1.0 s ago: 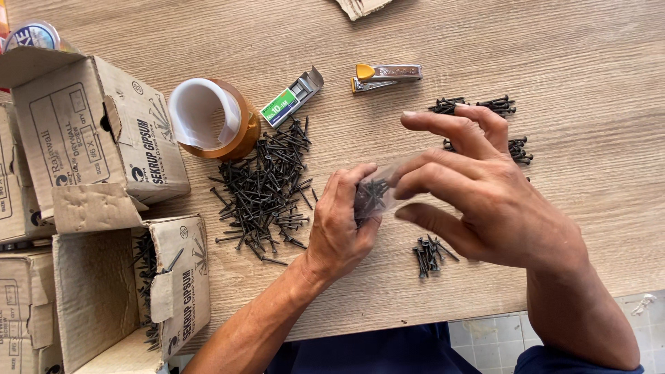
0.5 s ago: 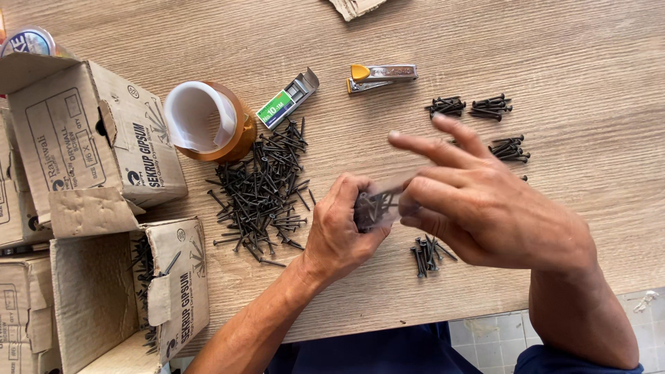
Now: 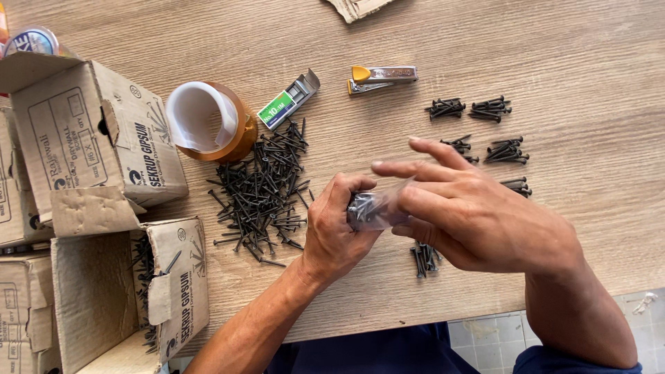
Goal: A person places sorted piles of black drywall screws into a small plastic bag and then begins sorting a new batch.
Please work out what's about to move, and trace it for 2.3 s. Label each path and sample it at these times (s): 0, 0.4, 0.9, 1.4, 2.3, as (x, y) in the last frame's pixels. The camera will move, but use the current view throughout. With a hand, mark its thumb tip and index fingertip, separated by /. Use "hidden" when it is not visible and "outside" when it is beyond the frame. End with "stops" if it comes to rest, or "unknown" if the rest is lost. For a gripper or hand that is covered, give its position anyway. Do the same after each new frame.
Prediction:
small clear plastic bag of black screws: (371, 209) (390, 199) (383, 206) (383, 212) (378, 216)
left hand: (387, 211)/(370, 185) (396, 229)/(388, 172) (400, 232)/(396, 203) (401, 239)/(403, 191) (384, 214)/(390, 204)
right hand: (400, 226)/(399, 226) (433, 174)/(424, 174) (422, 206)/(422, 204) (419, 211)/(399, 213) (415, 200)/(417, 198)

